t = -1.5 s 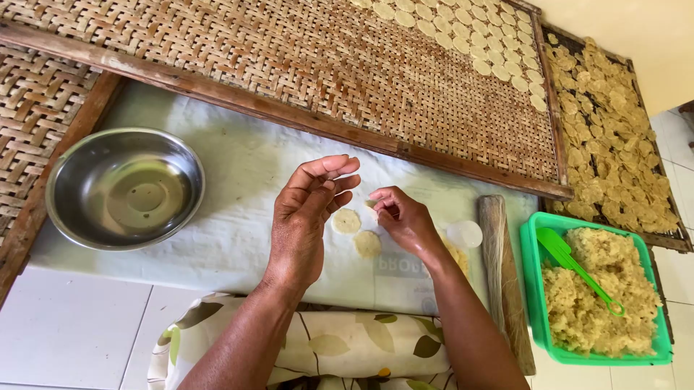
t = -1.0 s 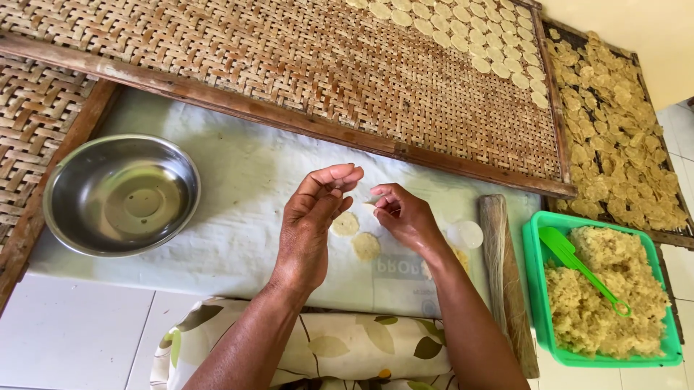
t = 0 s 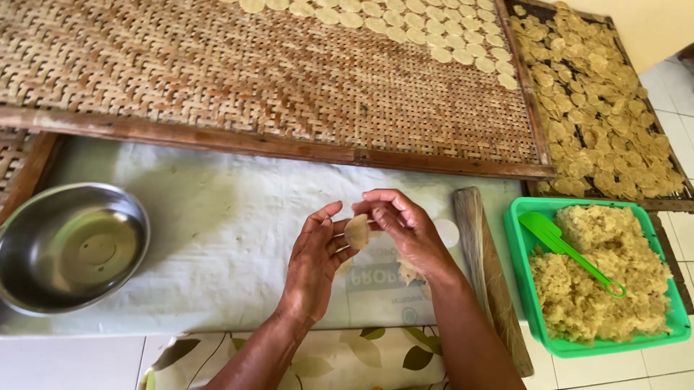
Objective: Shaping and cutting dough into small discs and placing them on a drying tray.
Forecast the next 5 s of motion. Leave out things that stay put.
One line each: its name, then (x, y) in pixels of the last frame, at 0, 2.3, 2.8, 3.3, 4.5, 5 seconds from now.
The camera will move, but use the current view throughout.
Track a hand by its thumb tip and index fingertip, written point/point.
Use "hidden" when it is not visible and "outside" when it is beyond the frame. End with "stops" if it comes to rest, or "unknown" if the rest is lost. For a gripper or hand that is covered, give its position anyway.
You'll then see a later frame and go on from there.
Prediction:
thin round dough disc: (357, 231) (509, 108) (508, 111) (519, 116) (508, 112) (508, 112)
right hand: (377, 210)/(364, 199) (524, 101)/(523, 95) (520, 107)/(520, 100) (536, 121)/(530, 106) (358, 253)/(359, 240) (371, 244)/(368, 230)

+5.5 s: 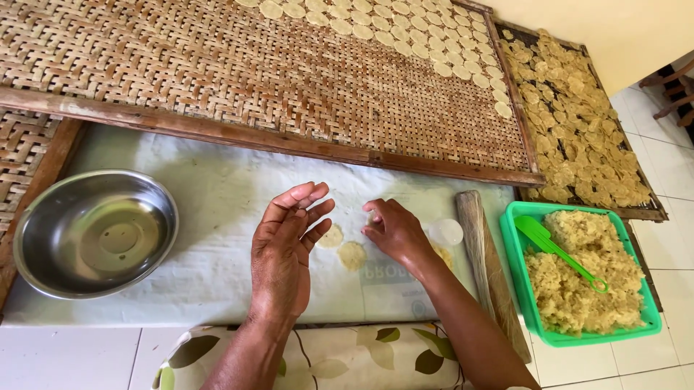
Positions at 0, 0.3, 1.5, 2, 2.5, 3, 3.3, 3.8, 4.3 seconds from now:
thin round dough disc: (372, 220) (381, 209) (488, 114) (505, 123) (508, 121) stops
left hand: (298, 208)/(309, 189) (298, 209)/(309, 189) (308, 221)/(314, 203) (304, 229)/(310, 213) (305, 231)/(312, 215) (299, 230)/(305, 214) (300, 226)/(305, 207) (306, 195)/(310, 175) (299, 204)/(306, 185)
right hand: (365, 229)/(367, 208) (382, 219)/(375, 203) (501, 113)/(503, 106) (515, 124)/(520, 116) (520, 124)/(521, 116) (526, 122)/(519, 112) (528, 125)/(522, 113) (410, 206)/(413, 199) (356, 269)/(357, 252)

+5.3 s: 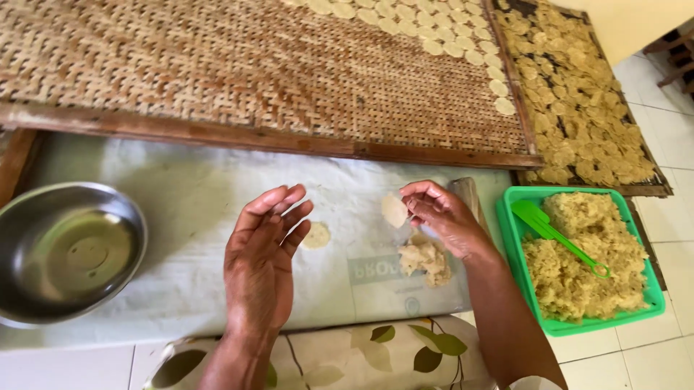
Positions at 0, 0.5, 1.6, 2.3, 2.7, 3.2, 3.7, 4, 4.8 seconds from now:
thin round dough disc: (394, 210) (463, 122) (508, 123) (507, 117) (506, 120) (508, 120) (512, 125) stops
left hand: (273, 216)/(281, 194) (286, 211)/(293, 187) (288, 213)/(293, 193) (293, 211)/(300, 191) (295, 211)/(301, 191) (295, 210)/(301, 189) (269, 195)/(273, 173) (254, 203)/(257, 179) (231, 213)/(240, 188)
right hand: (411, 204)/(404, 196) (475, 120)/(475, 112) (516, 120)/(519, 115) (518, 118)/(521, 112) (516, 124)/(522, 118) (528, 124)/(523, 116) (446, 145)/(450, 137) (313, 236)/(318, 226) (324, 229)/(320, 219)

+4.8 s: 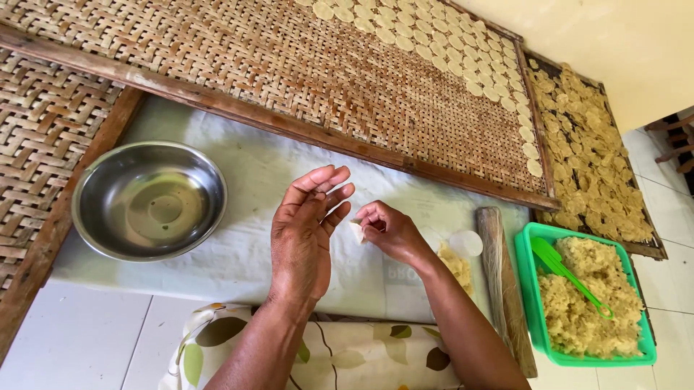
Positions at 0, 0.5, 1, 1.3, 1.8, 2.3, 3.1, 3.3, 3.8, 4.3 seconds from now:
thin round dough disc: (357, 231) (356, 230) (366, 229) (441, 205) (423, 211) (414, 215) stops
left hand: (317, 192)/(328, 172) (323, 195)/(333, 176) (329, 199)/(336, 177) (332, 198)/(341, 179) (400, 235)/(401, 213) (386, 227)/(385, 206) (376, 224)/(379, 204) (376, 223)/(381, 204) (382, 222)/(383, 203) (385, 224)/(385, 206)
right hand: (365, 229)/(361, 219) (358, 231)/(358, 220) (377, 224)/(375, 212) (443, 209)/(441, 194) (438, 222)/(435, 208) (438, 213)/(428, 198) (428, 217)/(424, 206) (424, 217)/(422, 209) (428, 225)/(424, 216) (424, 225)/(422, 216)

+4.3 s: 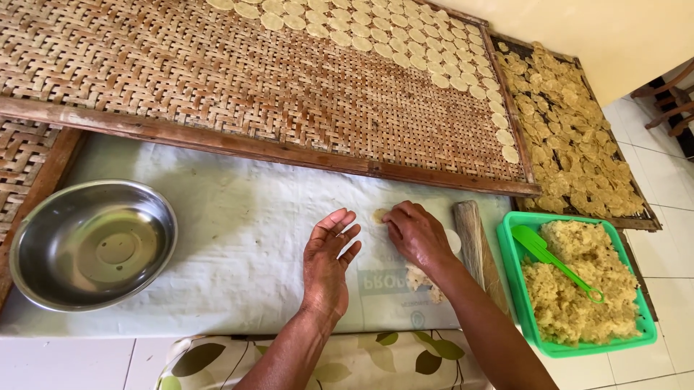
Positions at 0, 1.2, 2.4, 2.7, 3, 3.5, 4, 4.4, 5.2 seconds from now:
thin round dough disc: (381, 217) (375, 238) (473, 171) (501, 168) (508, 168) (506, 170) (516, 176) stops
lump of dough scraps: (424, 282) (424, 282) (424, 282) (424, 282) (424, 282) (424, 282) (424, 282) (421, 277) (340, 277)
small white round cutter: (452, 242) (452, 242) (452, 242) (452, 242) (452, 242) (452, 242) (452, 242) (452, 242) (428, 254)
left hand: (343, 234)/(343, 215) (343, 223)/(365, 215) (359, 230)/(366, 215) (355, 228)/(363, 215) (354, 226)/(363, 214) (355, 228)/(363, 215) (350, 226)/(358, 211) (334, 246)/(343, 226) (248, 315)/(256, 288)
right hand: (390, 229)/(387, 219) (387, 227)/(378, 226) (484, 167)/(480, 155) (513, 166)/(513, 156) (520, 169)/(520, 157) (525, 170)/(518, 158) (507, 179)/(499, 164) (432, 300)/(434, 265) (435, 258)/(426, 244)

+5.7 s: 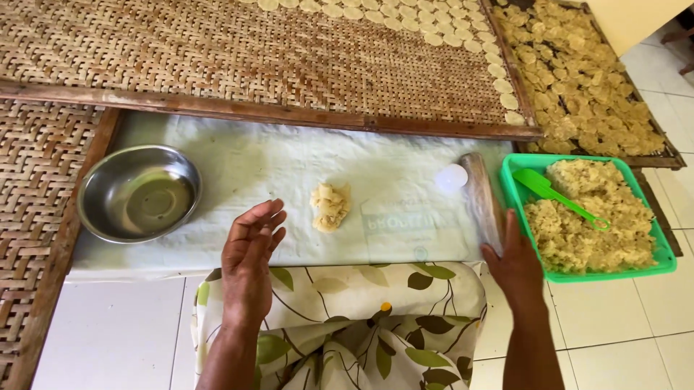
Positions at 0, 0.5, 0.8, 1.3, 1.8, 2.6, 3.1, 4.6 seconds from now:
plastic-wrapped wooden rolling pin: (486, 217) (329, 201) (330, 194) (336, 194) (333, 154) (337, 176) (333, 197) (283, 161)
left hand: (260, 231)/(263, 210) (329, 151)/(328, 112) (329, 150)/(318, 112) (340, 181)/(327, 143) (314, 171)/(314, 125) (325, 181)/(307, 159) (306, 166)/(297, 162) (261, 180)/(226, 167)
right hand: (483, 249)/(511, 214) (361, 225)/(347, 183) (343, 180)/(346, 155) (354, 184)/(354, 161) (366, 172)/(367, 131) (362, 193)/(356, 155) (354, 183)/(355, 162) (355, 159)/(348, 149)

